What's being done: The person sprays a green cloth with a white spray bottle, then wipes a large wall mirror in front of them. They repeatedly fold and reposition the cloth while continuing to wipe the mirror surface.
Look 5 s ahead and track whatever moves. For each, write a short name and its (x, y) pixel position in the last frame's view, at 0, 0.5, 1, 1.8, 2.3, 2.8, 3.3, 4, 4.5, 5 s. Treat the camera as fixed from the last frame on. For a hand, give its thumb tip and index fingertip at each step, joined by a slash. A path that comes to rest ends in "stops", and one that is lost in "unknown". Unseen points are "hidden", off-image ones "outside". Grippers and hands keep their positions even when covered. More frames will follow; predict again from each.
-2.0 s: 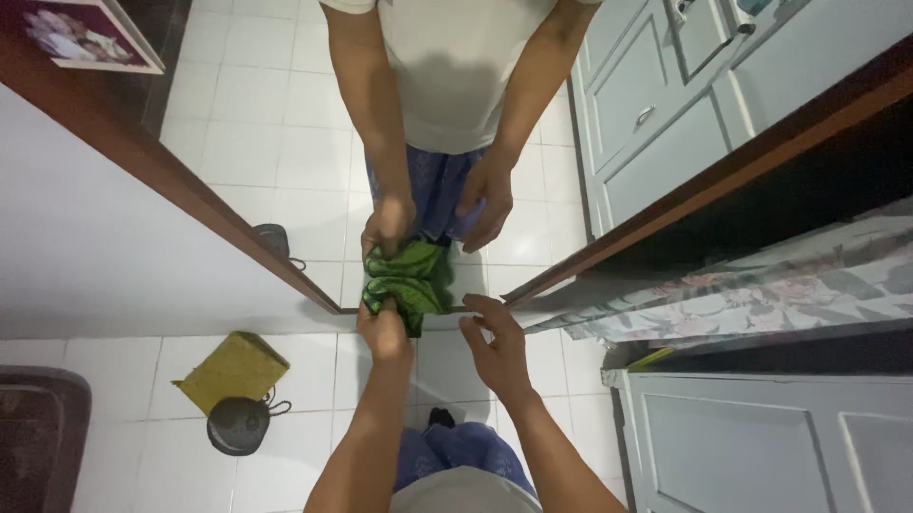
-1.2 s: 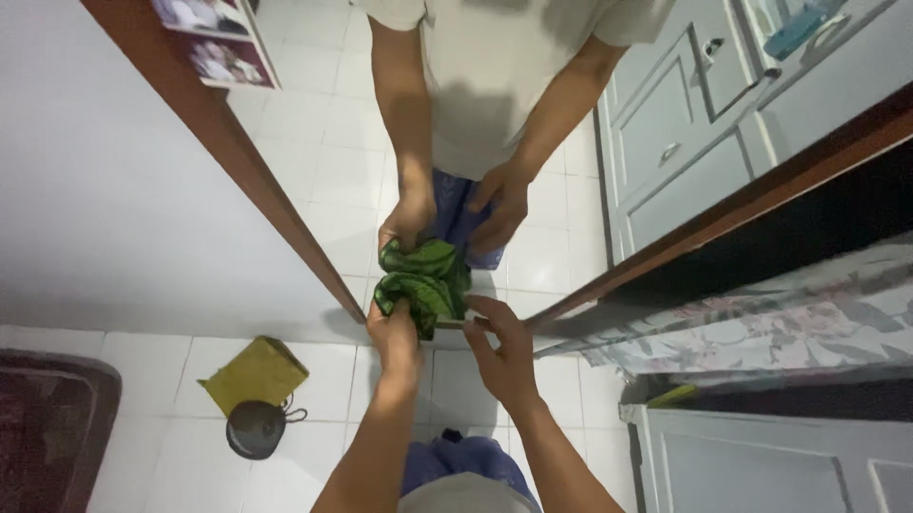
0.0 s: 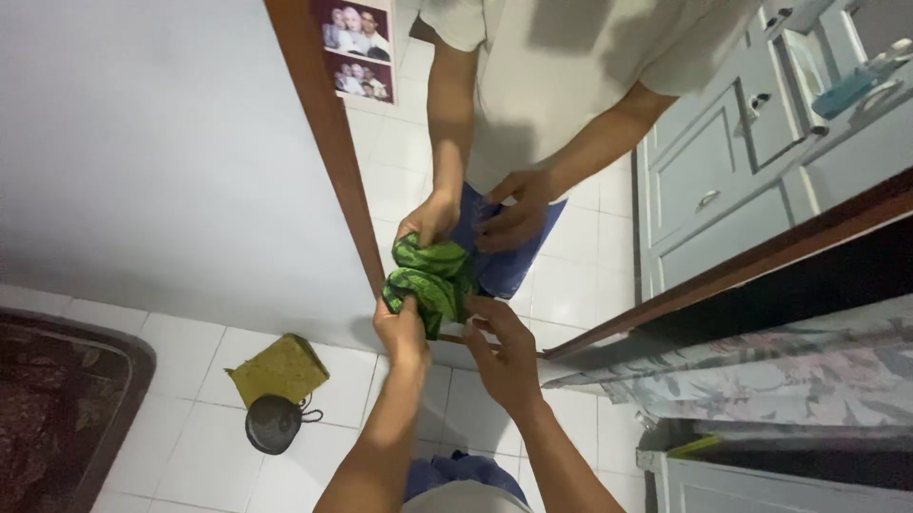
green striped cloth: (421, 295) (421, 276) (405, 260) (401, 270) (389, 236) (399, 224) (415, 224) (445, 228) (459, 247) (487, 230)
left hand: (412, 294)/(406, 282) (412, 275)/(402, 257) (399, 262)/(396, 248) (397, 271)/(390, 258) (381, 238)/(372, 220) (385, 227)/(380, 212) (394, 221)/(391, 208) (430, 224)/(423, 210) (445, 240)/(444, 234) (471, 229)/(469, 222)
right hand: (468, 327)/(469, 302) (467, 316)/(465, 290) (460, 315)/(456, 290) (455, 310)/(456, 284) (455, 306)/(452, 273) (465, 313)/(466, 288) (463, 312)/(460, 288) (477, 308)/(476, 283) (485, 309)/(481, 284) (494, 302)/(493, 278)

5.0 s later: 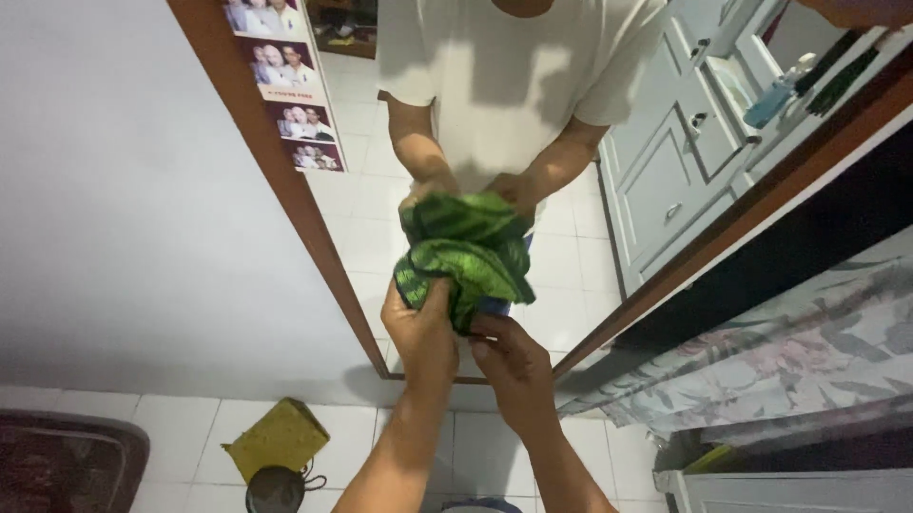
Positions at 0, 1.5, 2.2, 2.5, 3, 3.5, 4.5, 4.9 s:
green striped cloth: (459, 278) (532, 294) (552, 278) (526, 283) (523, 280) (541, 244) (553, 247) (537, 269)
left hand: (445, 279)/(442, 272) (515, 305)/(512, 294) (532, 285)/(522, 273) (506, 293)/(501, 285) (500, 284)/(494, 279) (512, 253)/(508, 249) (518, 258)/(519, 262) (507, 279)/(505, 269)
right hand: (477, 344)/(473, 321) (528, 349)/(526, 327) (550, 348)/(544, 330) (539, 343)/(532, 323) (542, 338)/(530, 323) (536, 341)/(526, 334) (563, 304)/(585, 254) (585, 297)/(582, 280)

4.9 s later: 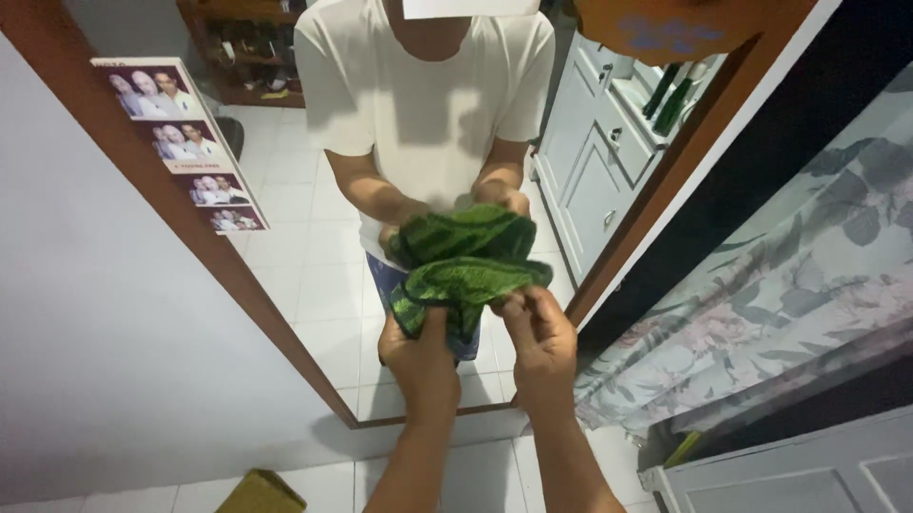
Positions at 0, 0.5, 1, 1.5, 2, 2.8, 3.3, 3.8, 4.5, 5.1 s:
green striped cloth: (465, 288) (498, 290) (541, 286) (564, 282) (550, 284) (557, 310) (550, 305) (550, 313) (534, 326) (518, 344)
left hand: (439, 302)/(436, 293) (477, 304)/(476, 298) (517, 302)/(509, 291) (541, 294)/(533, 290) (526, 301)/(522, 292) (537, 323)/(536, 329) (531, 317)/(526, 307) (532, 326)/(528, 314) (516, 340)/(512, 326) (504, 357)/(501, 347)
right hand: (511, 306)/(508, 291) (539, 303)/(532, 288) (567, 306)/(563, 283) (574, 315)/(578, 287) (540, 311)/(546, 287) (554, 334)/(559, 322) (603, 333)/(576, 320) (602, 347)/(581, 321) (583, 358)/(565, 342) (559, 360)/(541, 349)

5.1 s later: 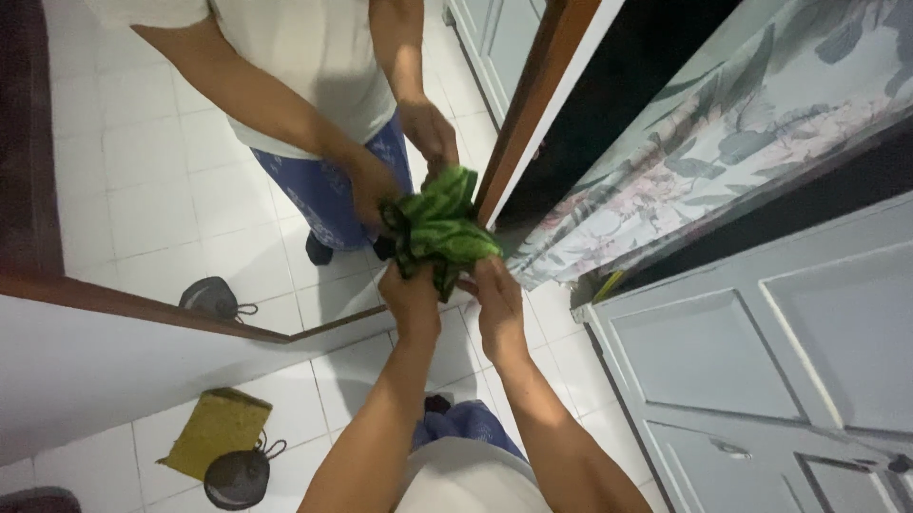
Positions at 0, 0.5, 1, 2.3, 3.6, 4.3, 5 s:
green striped cloth: (444, 247) (431, 269) (427, 271) (416, 275) (411, 277) (394, 285) (358, 284)
left hand: (429, 262)/(425, 252) (422, 276)/(421, 265) (415, 277)/(418, 271) (396, 276)/(402, 271) (397, 281)/(395, 273) (378, 292)/(376, 284) (343, 294)/(339, 282)
right hand: (484, 262)/(464, 252) (474, 278)/(454, 276) (461, 275)/(443, 269) (453, 281)/(436, 281) (451, 282)/(434, 280) (443, 277)/(425, 271) (406, 281)/(387, 281)

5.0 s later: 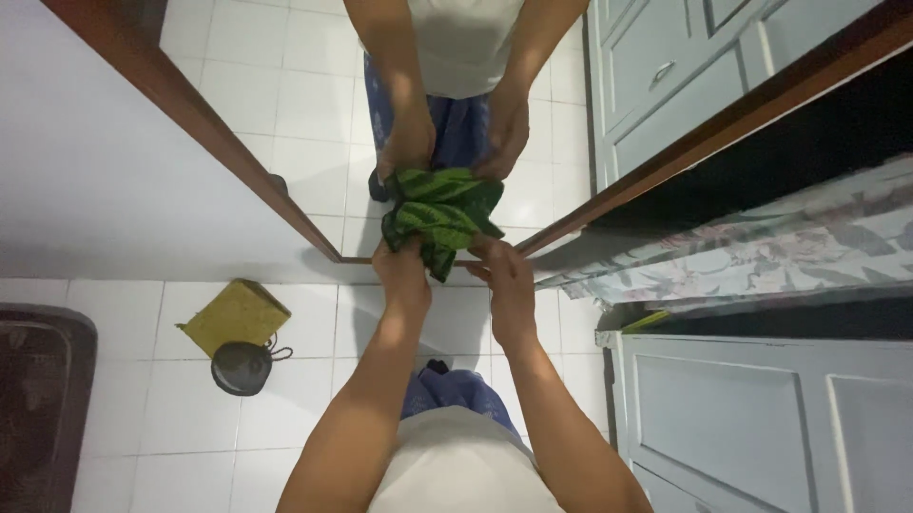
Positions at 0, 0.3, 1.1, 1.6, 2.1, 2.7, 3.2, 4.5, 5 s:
green striped cloth: (435, 229) (415, 237) (406, 235) (388, 241) (384, 244) (365, 238) (347, 227) (345, 224) (382, 232)
left hand: (419, 234)/(418, 221) (397, 237)/(392, 227) (393, 237)/(391, 224) (372, 239)/(372, 228) (368, 250)/(366, 244) (347, 231)/(348, 227) (327, 231)/(322, 217) (329, 224)/(321, 211) (367, 227)/(366, 217)
right hand: (497, 244)/(473, 237) (483, 253)/(463, 251) (483, 249)/(458, 248) (465, 256)/(444, 255) (452, 253)/(428, 251) (438, 252)/(417, 253) (430, 247)/(407, 239) (414, 251)/(399, 242) (428, 255)/(416, 246)

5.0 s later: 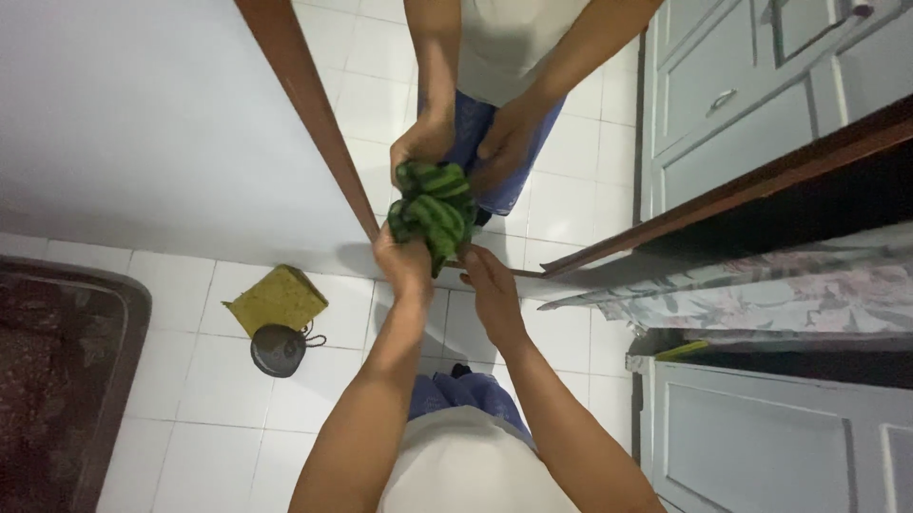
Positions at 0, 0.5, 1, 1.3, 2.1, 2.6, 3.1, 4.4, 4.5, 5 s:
green striped cloth: (428, 228) (426, 231) (423, 233) (419, 210) (403, 197) (408, 189) (420, 191) (393, 151) (394, 142) (418, 204)
left hand: (414, 222)/(414, 212) (410, 222)/(410, 217) (412, 231)/(412, 223) (407, 208)/(405, 197) (384, 194)/(381, 185) (392, 189)/(386, 173) (403, 188)/(399, 178) (373, 148)/(355, 130) (375, 143)/(352, 131) (404, 199)/(386, 185)
right hand: (472, 254)/(459, 245) (488, 256)/(473, 247) (496, 254)/(476, 246) (506, 244)/(480, 225) (504, 230)/(479, 213) (514, 233)/(478, 211) (499, 235)/(468, 218) (516, 240)/(477, 214) (528, 240)/(485, 211) (508, 238)/(477, 226)

